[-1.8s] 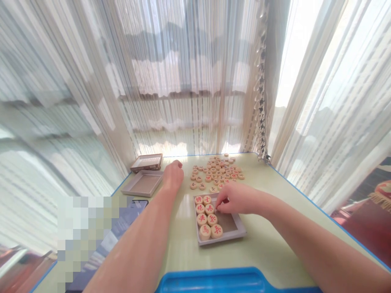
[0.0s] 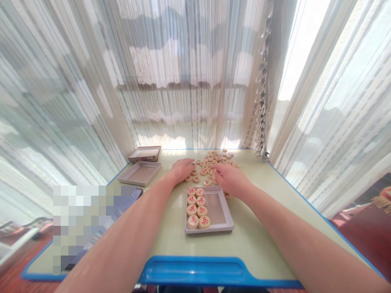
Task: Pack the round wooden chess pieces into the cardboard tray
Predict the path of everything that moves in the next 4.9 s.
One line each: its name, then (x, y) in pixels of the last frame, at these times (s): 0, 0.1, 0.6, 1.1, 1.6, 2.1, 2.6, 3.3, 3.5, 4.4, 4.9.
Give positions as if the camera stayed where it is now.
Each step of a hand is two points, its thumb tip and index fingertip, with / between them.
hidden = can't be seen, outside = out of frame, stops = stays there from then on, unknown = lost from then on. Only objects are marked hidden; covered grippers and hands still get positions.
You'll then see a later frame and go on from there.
left hand: (193, 165)/(194, 161) (194, 166)/(194, 163) (196, 167)/(194, 166) (197, 166)/(198, 165) (198, 167)/(198, 166) (198, 167)/(198, 166) (191, 167)/(195, 164) (170, 146)/(180, 151) (173, 146)/(185, 151) (198, 161)/(197, 160) (195, 160)/(192, 168)
right hand: (216, 172)/(211, 169) (220, 170)/(215, 168) (226, 170)/(221, 169) (238, 168)/(234, 162) (233, 167)/(230, 166) (219, 174)/(211, 176) (218, 174)/(211, 174) (242, 156)/(239, 155) (240, 157)/(239, 154) (244, 169)/(238, 166) (219, 166)/(218, 158)

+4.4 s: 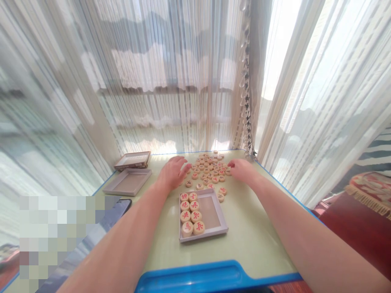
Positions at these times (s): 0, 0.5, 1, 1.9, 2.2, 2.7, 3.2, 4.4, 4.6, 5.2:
round wooden chess piece with black character: hidden hidden hidden (214, 170) (214, 171) (212, 169) (213, 204) (210, 203) (210, 203) (213, 196)
left hand: (189, 165)/(188, 164) (187, 164)/(184, 172) stops
right hand: (234, 170)/(228, 167) (211, 168)/(209, 161) unknown

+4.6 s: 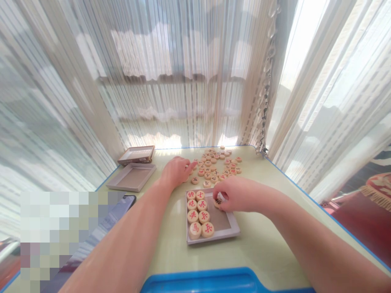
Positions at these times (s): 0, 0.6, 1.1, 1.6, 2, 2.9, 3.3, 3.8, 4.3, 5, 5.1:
round wooden chess piece with black character: (218, 203) (221, 195) stops
left hand: (195, 163)/(189, 170) (195, 164)/(189, 170) (194, 165)/(189, 170) (195, 165)/(191, 169) (196, 162)/(198, 162) (201, 162)/(203, 165) (193, 159)/(196, 162) (200, 159)/(202, 161) (207, 163)/(209, 162) (195, 163)/(200, 159) (193, 163)/(199, 159)
right hand: (223, 206)/(217, 202) (224, 199)/(219, 198) (221, 190)/(219, 190) (243, 159)/(237, 159) (237, 162)/(231, 161) (223, 168)/(219, 169) (220, 169)/(221, 167) (233, 162)/(228, 158) (229, 161)/(226, 159) stops

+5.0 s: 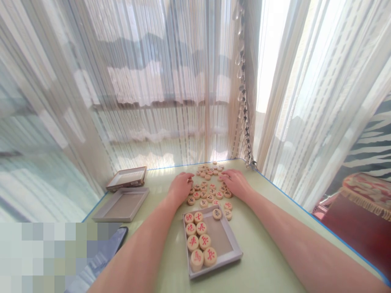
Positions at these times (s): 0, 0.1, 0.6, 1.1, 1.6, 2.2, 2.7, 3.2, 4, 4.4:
round wooden chess piece with black character: hidden hidden hidden hidden hidden hidden hidden hidden (205, 174) (191, 176)
left hand: (190, 181)/(194, 177) (187, 182)/(194, 177) (174, 176)/(179, 174) (179, 177)/(184, 177) (180, 178)/(184, 177) (180, 173)/(182, 173) (177, 176)/(181, 173) (181, 171)/(182, 175) (180, 172)/(182, 177) (185, 175)/(185, 178)
right hand: (224, 176)/(221, 175) (224, 176)/(221, 175) (229, 174)/(225, 173) (207, 171)/(207, 174) (211, 180)/(207, 180) (210, 181)/(204, 180) (204, 176)/(204, 173) (203, 178)/(204, 176) (204, 177)/(206, 174) (191, 177)/(193, 174)

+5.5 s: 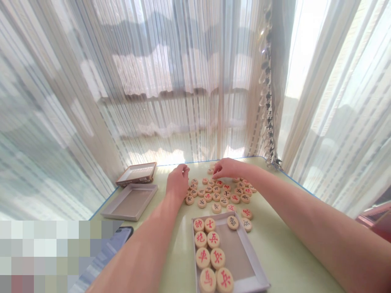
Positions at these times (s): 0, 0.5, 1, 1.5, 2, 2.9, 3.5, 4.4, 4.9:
round wooden chess piece with black character: (186, 171) (185, 173) (188, 175) (192, 178) (197, 186) (205, 200) (213, 201) (228, 201) (229, 202)
round wooden chess piece with black character: hidden (217, 173) (214, 207) (239, 247) (237, 245) (239, 232) (237, 234) stops
left hand: (187, 170)/(189, 168) (187, 170)/(189, 170) (185, 170)/(188, 173) (198, 176)/(200, 179) (196, 189)/(197, 192) (214, 199)/(213, 199) (215, 197)/(215, 197) (229, 203)/(231, 194) (225, 197)/(222, 185)
right hand: (215, 178)/(215, 176) (217, 177)/(216, 173) (217, 212)/(217, 204) (249, 260)/(238, 246) (246, 256)/(236, 245) (243, 242)/(239, 237) (241, 238)/(239, 234) (232, 210)/(224, 198) (234, 211)/(229, 200)

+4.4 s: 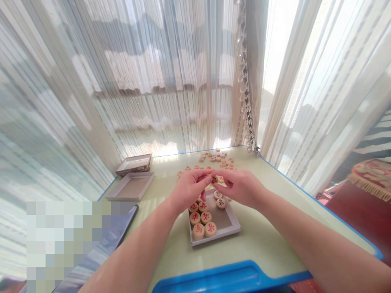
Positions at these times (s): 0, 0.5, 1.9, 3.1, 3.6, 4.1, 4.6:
round wooden chess piece with black character: (214, 179) (216, 180) (218, 192) stops
left hand: (214, 177)/(216, 173) (211, 174)/(210, 167) (191, 170)/(193, 173) (190, 171)/(188, 165) (185, 173)/(188, 169) (179, 180)/(187, 174) (183, 176)/(188, 175)
right hand: (217, 184)/(211, 176) (219, 185)/(215, 178) (220, 195)/(219, 190) (228, 176)/(228, 176) (224, 178)/(211, 180) (222, 177)/(212, 177) (220, 179)/(213, 178)

